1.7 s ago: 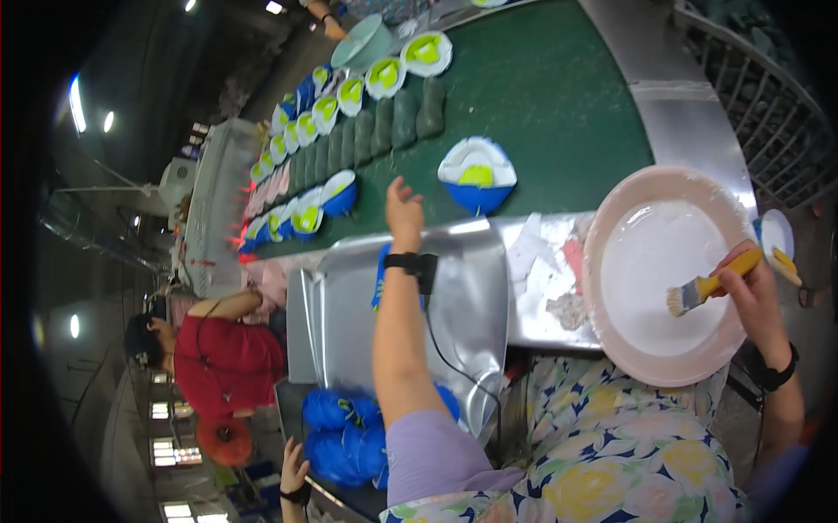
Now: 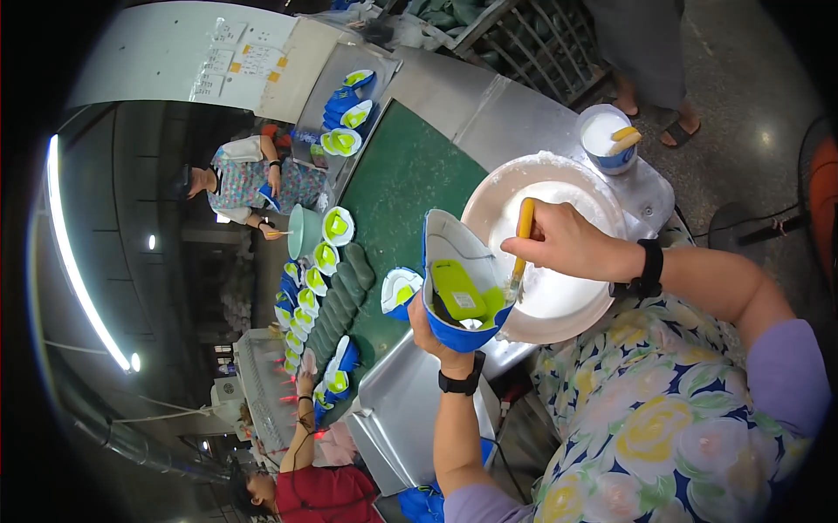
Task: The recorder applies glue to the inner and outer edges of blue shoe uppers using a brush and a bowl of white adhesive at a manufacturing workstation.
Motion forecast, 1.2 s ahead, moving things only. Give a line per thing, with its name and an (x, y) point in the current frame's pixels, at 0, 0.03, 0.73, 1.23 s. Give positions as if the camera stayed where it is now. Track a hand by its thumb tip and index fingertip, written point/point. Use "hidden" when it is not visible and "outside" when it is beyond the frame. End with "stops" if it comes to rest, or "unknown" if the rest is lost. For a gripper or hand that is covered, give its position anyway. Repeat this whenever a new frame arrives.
yellow-handled glue brush: (521, 255) (521, 257) (483, 293) (511, 263)
blue shoe upper with white and green lining: (463, 284) (462, 284) (500, 333) (490, 313)
left hand: (436, 303)/(425, 286) (438, 301)/(424, 285) (476, 305)/(504, 288) (461, 314)/(477, 298)
right hand: (510, 244)/(529, 234) (510, 247)/(529, 238) (492, 311)/(485, 292) (509, 272)/(509, 253)

